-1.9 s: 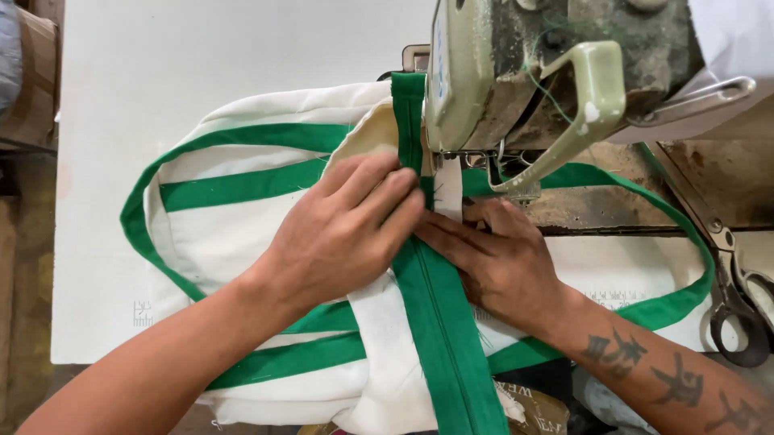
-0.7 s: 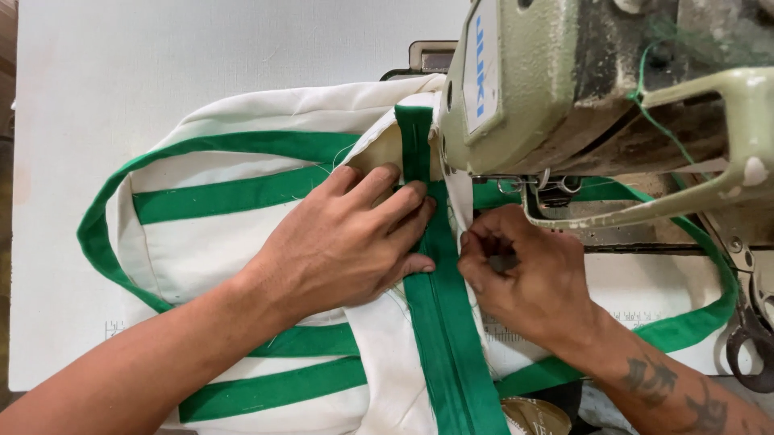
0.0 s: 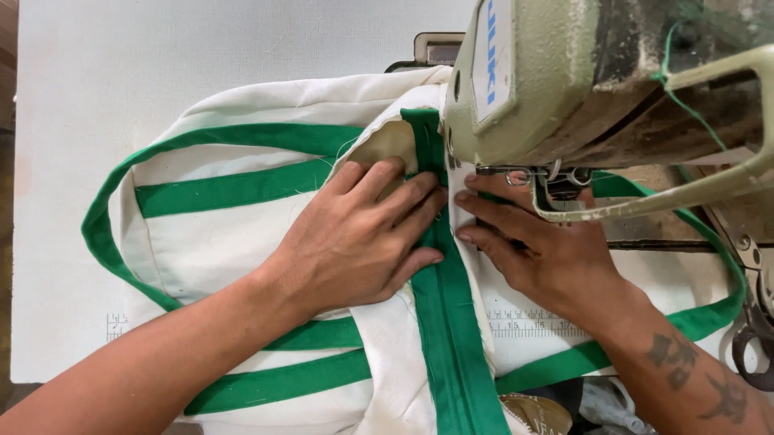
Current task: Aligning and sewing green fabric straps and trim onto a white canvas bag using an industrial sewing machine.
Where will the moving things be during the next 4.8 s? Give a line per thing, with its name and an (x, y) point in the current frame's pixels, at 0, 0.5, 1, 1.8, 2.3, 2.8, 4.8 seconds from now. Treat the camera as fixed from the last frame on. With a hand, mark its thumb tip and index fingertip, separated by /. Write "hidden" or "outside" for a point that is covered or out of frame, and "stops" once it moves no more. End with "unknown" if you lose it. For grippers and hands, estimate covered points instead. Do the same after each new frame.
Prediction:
white canvas bag with green straps: (314, 254) (314, 254) (312, 255) (311, 253) (312, 255) (313, 246) (300, 260)
left hand: (449, 256)/(440, 189) (455, 256)/(434, 203) (439, 259)/(446, 206) (442, 264)/(442, 205) (443, 261)/(447, 204) (442, 250)/(453, 194) (431, 243)/(443, 200)
right hand: (467, 235)/(463, 196) (462, 235)/(458, 196) (456, 239)/(454, 196) (458, 246)/(463, 198) (453, 246)/(456, 198) (459, 238)/(459, 184) (479, 107)/(474, 98)

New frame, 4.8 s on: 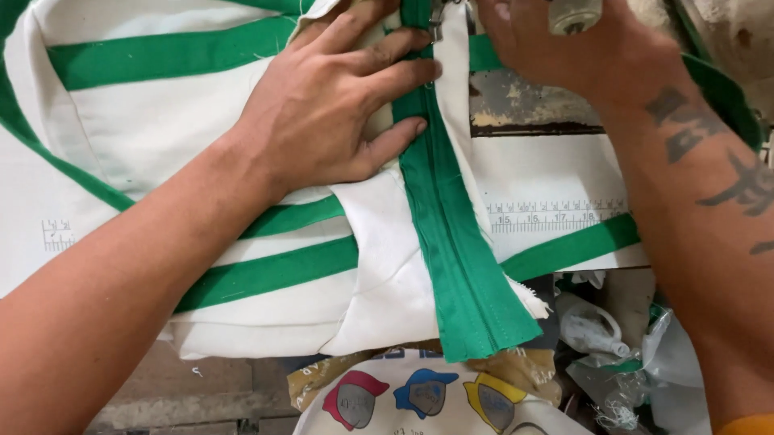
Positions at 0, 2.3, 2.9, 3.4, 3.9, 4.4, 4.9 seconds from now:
left hand: (423, 123)/(436, 69) (424, 135)/(444, 71) (424, 134)/(443, 71) (420, 134)/(439, 73) (422, 133)/(444, 73) (429, 149)/(441, 101) (416, 151)/(431, 103)
right hand: outside (513, 38)/outside (555, 52)/(583, 48) outside (514, 26)/(565, 31) (486, 43)/(463, 42) (546, 53)/(565, 64)

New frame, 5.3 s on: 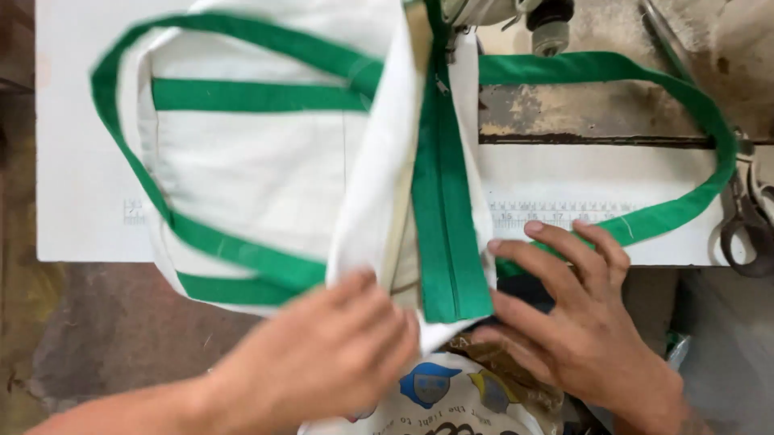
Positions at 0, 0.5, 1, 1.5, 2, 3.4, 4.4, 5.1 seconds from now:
white canvas bag with green straps: (327, 169) (321, 178) (314, 174) (315, 176) (314, 175) (314, 176) (308, 170) (306, 169)
left hand: (396, 342)/(415, 306) (428, 258)/(384, 206) (419, 244)/(446, 200) (444, 92)/(437, 70) (461, 93)/(446, 82) (429, 67)/(439, 46) (451, 170)/(443, 86) (439, 183)/(455, 104)
right hand: (473, 341)/(485, 298) (480, 361)/(504, 327) (465, 307)/(495, 329) (504, 222)/(520, 211) (459, 171)/(458, 103) (454, 171)/(453, 110) (456, 173)/(458, 98) (456, 176)/(458, 95)

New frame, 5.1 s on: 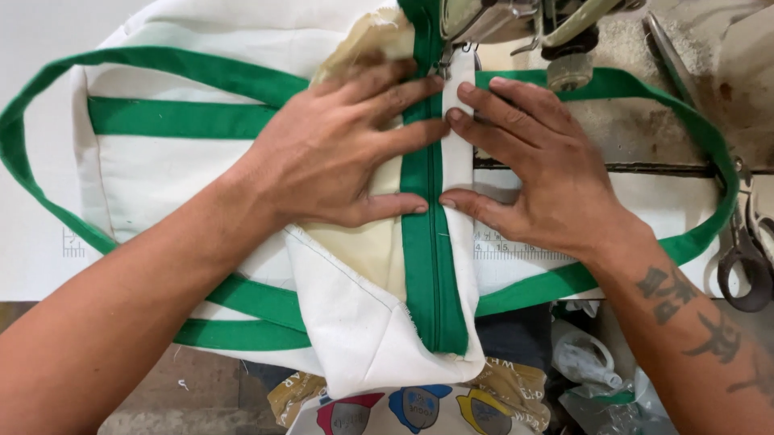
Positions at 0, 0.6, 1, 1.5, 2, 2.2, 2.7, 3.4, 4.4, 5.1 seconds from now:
white canvas bag with green straps: (281, 193) (279, 184) (278, 163) (296, 192) (292, 205) (291, 198) (293, 198) (290, 197) (292, 208) (291, 191)
green zipper strip: (423, 187) (424, 175) (421, 151) (441, 172) (442, 186) (438, 180) (442, 179) (430, 173) (427, 168) (422, 166)
left hand: (430, 210)/(449, 124) (427, 207)/(449, 114) (421, 188)/(457, 102) (443, 404)/(437, 380) (455, 375)/(416, 275) (434, 372)/(429, 273) (440, 360)/(429, 294) (417, 355)/(433, 296) (242, 342)/(335, 329) (431, 299)/(428, 240)
right hand: (448, 199)/(452, 114) (448, 193)/(447, 107) (448, 173)/(447, 91) (479, 315)/(492, 309) (469, 320)/(485, 311) (462, 320)/(482, 316) (460, 326)/(484, 315) (449, 346)/(461, 354) (446, 340)/(461, 303) (448, 351)/(448, 314)

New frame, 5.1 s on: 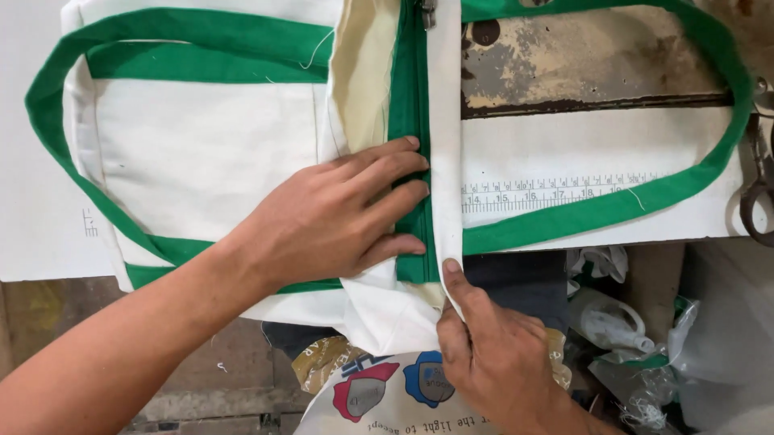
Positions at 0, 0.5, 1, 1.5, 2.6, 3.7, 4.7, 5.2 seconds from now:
white canvas bag with green straps: (281, 155) (277, 157) (284, 166) (291, 156) (273, 117) (288, 158) (280, 152) (289, 155)
green zipper strip: (410, 118) (409, 118) (412, 116) (415, 102) (406, 57) (429, 85) (427, 82) (427, 75)
left hand: (426, 250)/(420, 192) (427, 251)/(441, 179) (431, 249)/(444, 184) (431, 200)/(418, 124) (409, 155)/(427, 70) (417, 235)/(441, 202) (411, 233)/(421, 217) (410, 230)/(407, 223)
right hand: (452, 306)/(449, 268) (450, 307)/(449, 263) (457, 194)/(452, 106) (450, 211)/(444, 89) (448, 168)/(434, 53) (465, 272)/(484, 264) (472, 274)/(511, 222) (446, 223)/(462, 232)

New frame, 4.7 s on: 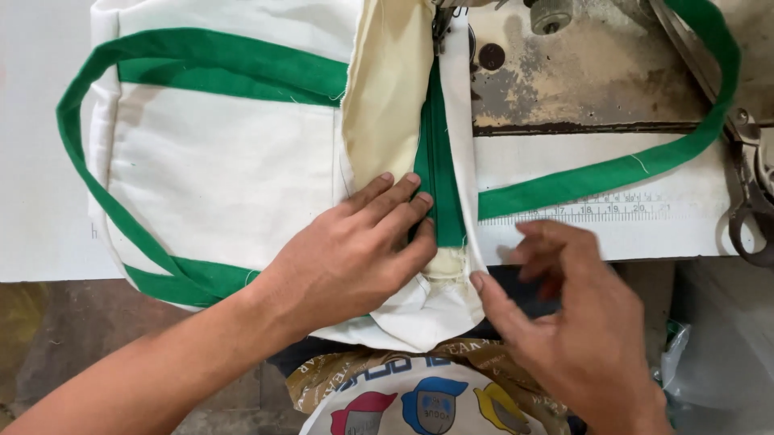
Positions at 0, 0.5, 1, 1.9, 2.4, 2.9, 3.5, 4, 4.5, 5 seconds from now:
left hand: (414, 245)/(424, 229) (413, 241)/(410, 235) (426, 232)/(416, 225) (426, 226)/(442, 208) (421, 236)/(440, 215) (417, 239)/(445, 217) (429, 245)/(450, 210) (418, 248)/(443, 226) (418, 245)/(436, 195) (424, 242)/(448, 186)
right hand: (472, 287)/(509, 237) (449, 235)/(464, 244) (463, 244)/(470, 216) (473, 226)/(469, 230) (455, 236)/(457, 232) (463, 259)/(454, 241) (472, 277)/(501, 263) (453, 292)/(458, 279) (455, 295)/(455, 295) (520, 214)/(527, 179)

